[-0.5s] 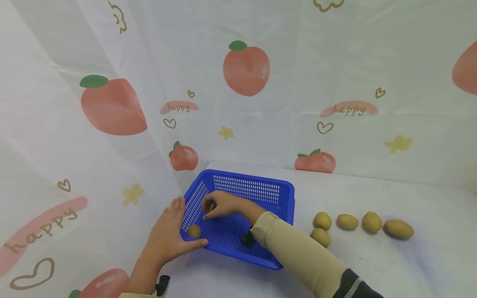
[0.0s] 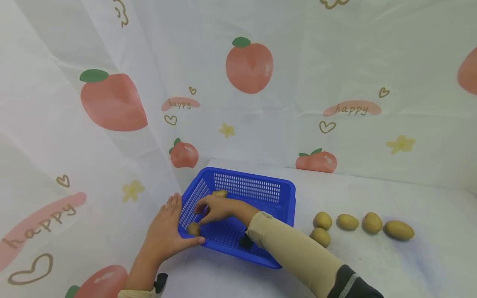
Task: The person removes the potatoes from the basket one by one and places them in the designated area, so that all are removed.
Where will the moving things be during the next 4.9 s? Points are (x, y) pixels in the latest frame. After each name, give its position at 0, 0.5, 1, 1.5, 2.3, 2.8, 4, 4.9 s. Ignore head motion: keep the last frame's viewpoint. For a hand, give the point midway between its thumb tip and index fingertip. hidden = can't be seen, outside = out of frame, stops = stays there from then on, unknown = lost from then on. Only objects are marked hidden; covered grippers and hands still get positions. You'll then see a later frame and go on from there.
round brownish potato: (194, 228) (193, 228) (194, 228) (196, 225) (224, 195) (294, 191) (354, 238) (352, 243)
right hand: (194, 222) (188, 230) (188, 232) (191, 230) (220, 199) (294, 195) (352, 239) (351, 244)

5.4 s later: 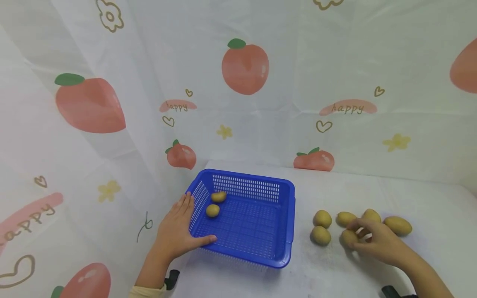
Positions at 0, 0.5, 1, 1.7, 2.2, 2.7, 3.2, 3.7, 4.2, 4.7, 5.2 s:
right hand: (348, 241) (350, 241) (351, 235) (330, 211) (295, 189) (251, 176) (210, 182) (205, 191) (206, 204) (207, 211) (207, 213)

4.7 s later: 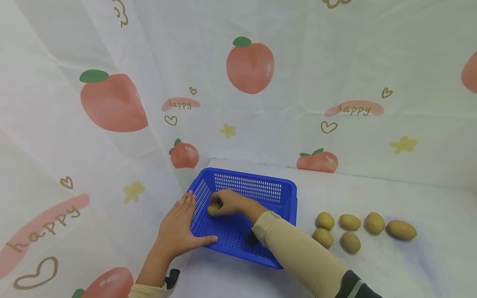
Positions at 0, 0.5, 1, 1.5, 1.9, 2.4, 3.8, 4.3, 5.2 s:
oval yellow potato: (214, 209) (213, 210) (215, 211) (215, 197) (230, 179) (262, 190) (364, 228) (380, 240) (378, 249)
right hand: (208, 210) (208, 213) (209, 213) (210, 199) (225, 182) (259, 194) (364, 231) (380, 241) (377, 251)

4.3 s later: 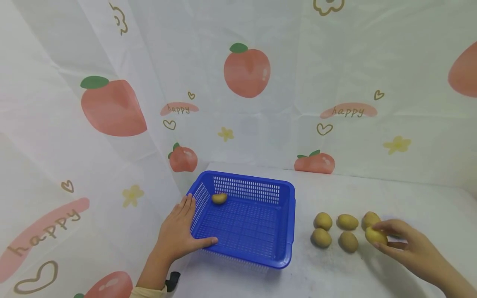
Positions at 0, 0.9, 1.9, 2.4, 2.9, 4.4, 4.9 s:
oval yellow potato: (376, 237) (375, 246) stops
right hand: (376, 238) (374, 248) (371, 235) (333, 211) (290, 192) (210, 180) (211, 194)

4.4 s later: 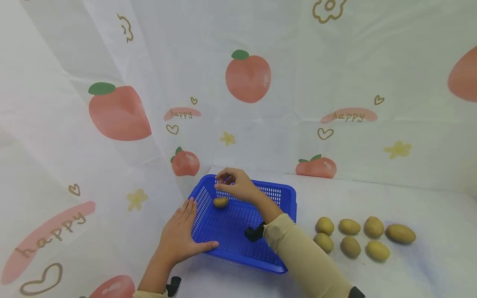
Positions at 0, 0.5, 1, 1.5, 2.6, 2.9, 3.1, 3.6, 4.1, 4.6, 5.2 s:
small elongated potato: (221, 202) (221, 202) (220, 201) (220, 201) (221, 209) (221, 208) (221, 209) (221, 208) (218, 200) (217, 199) (255, 190)
right hand: (212, 183) (213, 197) (212, 199) (213, 203) (215, 213) (216, 213) (215, 212) (215, 211) (212, 202) (211, 202) (248, 194)

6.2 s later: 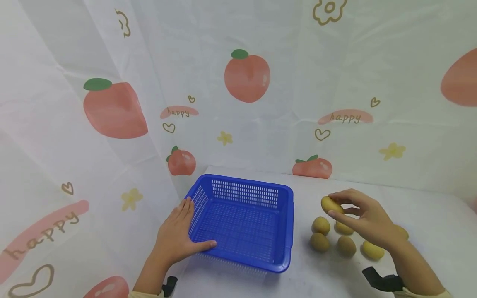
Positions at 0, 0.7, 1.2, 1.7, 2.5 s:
small elongated potato: (332, 206) (375, 221) (391, 234) (396, 245) (395, 252)
right hand: (329, 208) (375, 223) (391, 236) (395, 245) (392, 250)

